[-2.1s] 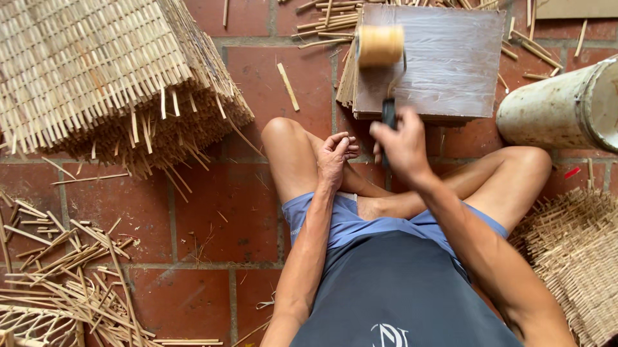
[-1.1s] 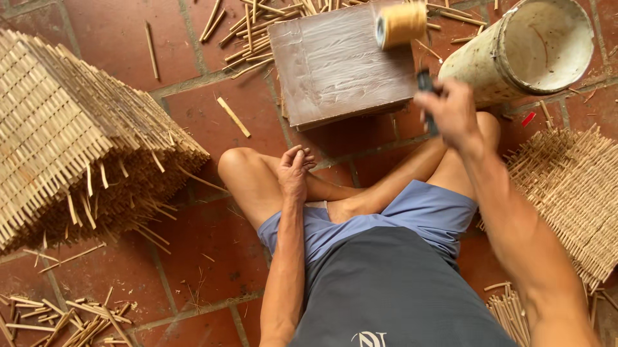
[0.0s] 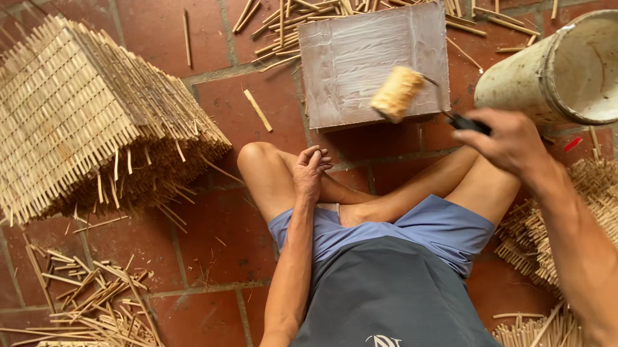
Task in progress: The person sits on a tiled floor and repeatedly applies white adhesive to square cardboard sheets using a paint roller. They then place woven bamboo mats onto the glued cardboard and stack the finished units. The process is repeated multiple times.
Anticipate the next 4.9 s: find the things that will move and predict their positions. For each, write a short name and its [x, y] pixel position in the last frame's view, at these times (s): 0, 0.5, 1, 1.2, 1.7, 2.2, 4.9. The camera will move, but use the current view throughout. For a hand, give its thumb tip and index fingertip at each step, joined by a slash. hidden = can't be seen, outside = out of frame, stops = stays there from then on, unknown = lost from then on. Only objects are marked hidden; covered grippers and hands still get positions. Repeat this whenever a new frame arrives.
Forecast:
paint roller with black handle: [406, 94] [445, 76] [322, 80] [423, 40] [326, 40] [535, 11] hidden
left hand: [317, 150]/[319, 145] [317, 152]/[318, 147] [315, 152]/[317, 147] [317, 151]/[318, 146] [316, 150]/[317, 145] [314, 151]/[315, 146] [381, 163]/[386, 150]
right hand: [455, 136]/[463, 121] [518, 70]/[522, 49] [384, 56]/[394, 35] [487, 29]/[505, 6] [390, 17]/outside [604, 18]/outside unknown

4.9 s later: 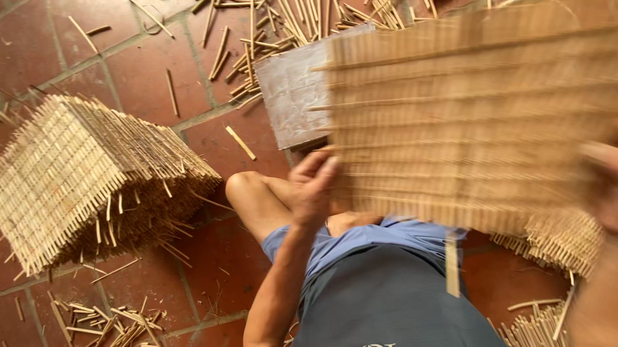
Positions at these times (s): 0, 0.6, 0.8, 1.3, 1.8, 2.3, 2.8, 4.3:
woven bamboo mat: [464, 120] [317, 89] [318, 83] [320, 81] [325, 82] [328, 86] [335, 116] [334, 117]
square cardboard sheet: [304, 92] hidden hidden hidden hidden [377, 48] [385, 81] [387, 83]
left hand: [335, 161]/[339, 149] [257, 127]/[259, 122] [258, 122]/[260, 117] [263, 117]/[264, 114] [271, 115]/[270, 113] [269, 118]/[270, 116] [275, 149]/[277, 147] [274, 151]/[277, 149]

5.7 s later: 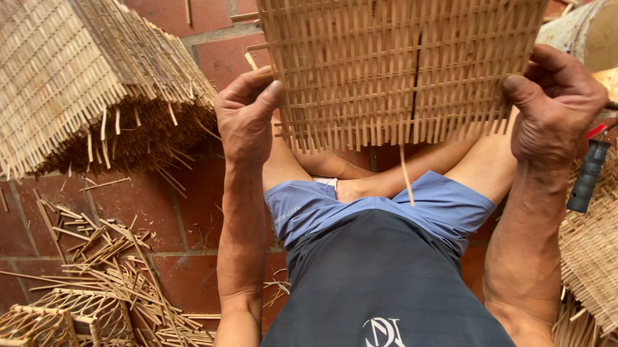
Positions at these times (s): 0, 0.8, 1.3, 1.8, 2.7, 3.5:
woven bamboo mat: [396, 58] [422, 61] [324, 26] [4, 52] [32, 38] [38, 46]
left hand: [278, 85]/[275, 68] [292, 116]/[288, 106] [210, 117]/[203, 102] outside outside outside
right hand: [506, 79]/[532, 48] [504, 108]/[530, 82] [422, 54]/[434, 20] outside [88, 16]/outside [108, 38]/[109, 29]

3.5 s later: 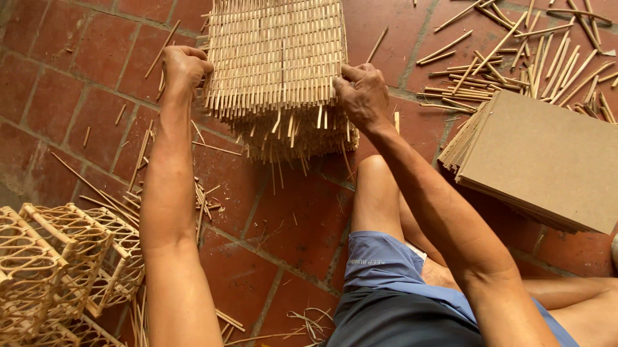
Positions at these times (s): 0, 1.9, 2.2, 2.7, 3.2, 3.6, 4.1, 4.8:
woven bamboo mat: [275, 53] [295, 80] stops
left hand: [216, 62]/[210, 51] [325, 99]/[313, 76] [467, 193]/[461, 159] [464, 197]/[460, 178] [460, 196]/[453, 177] [446, 191]/[444, 181] [451, 192]/[447, 181] [458, 193]/[455, 177]
right hand: [338, 77]/[340, 71] outside outside outside outside outside outside outside

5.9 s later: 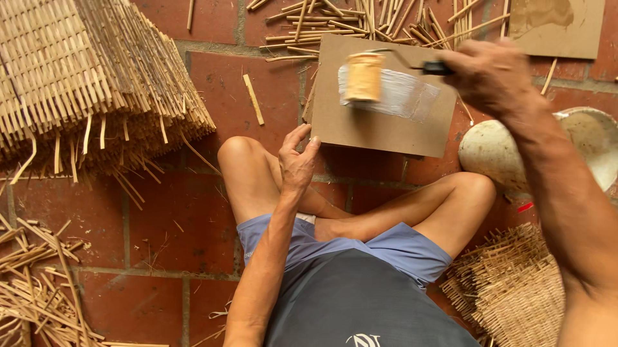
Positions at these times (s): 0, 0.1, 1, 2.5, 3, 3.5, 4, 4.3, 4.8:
paint roller with black handle: [370, 75] [420, 71] [397, 113] [351, 48] [488, 70] [336, 45] [432, 67] [451, 79] [324, 64]
right hand: [445, 75]/[452, 67] [492, 74]/[494, 61] [463, 120]/[466, 112] [421, 52]/[424, 44] [570, 82]/[574, 70] [407, 29]/[408, 32] [516, 72]/[509, 61] [523, 93]/[527, 80] [391, 68]/[390, 59]

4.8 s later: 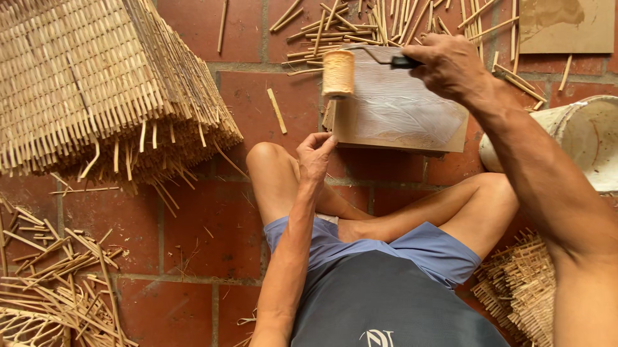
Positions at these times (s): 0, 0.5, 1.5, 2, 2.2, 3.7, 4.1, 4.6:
paint roller with black handle: [344, 71] [481, 103] [481, 128] [328, 134] [392, 138] [445, 88] [334, 50] [510, 65]
left hand: [334, 137]/[333, 135] [331, 140]/[329, 137] [312, 162]/[320, 161] [312, 160]/[321, 158] [313, 160]/[321, 159] [319, 159]/[325, 156] stops
right hand: [408, 69]/[407, 61] [562, 118]/[563, 103] [563, 143]/[563, 128] [397, 133]/[391, 121] [465, 138]/[455, 128] [512, 98]/[513, 90] [401, 57]/[404, 48] [570, 77]/[571, 69]

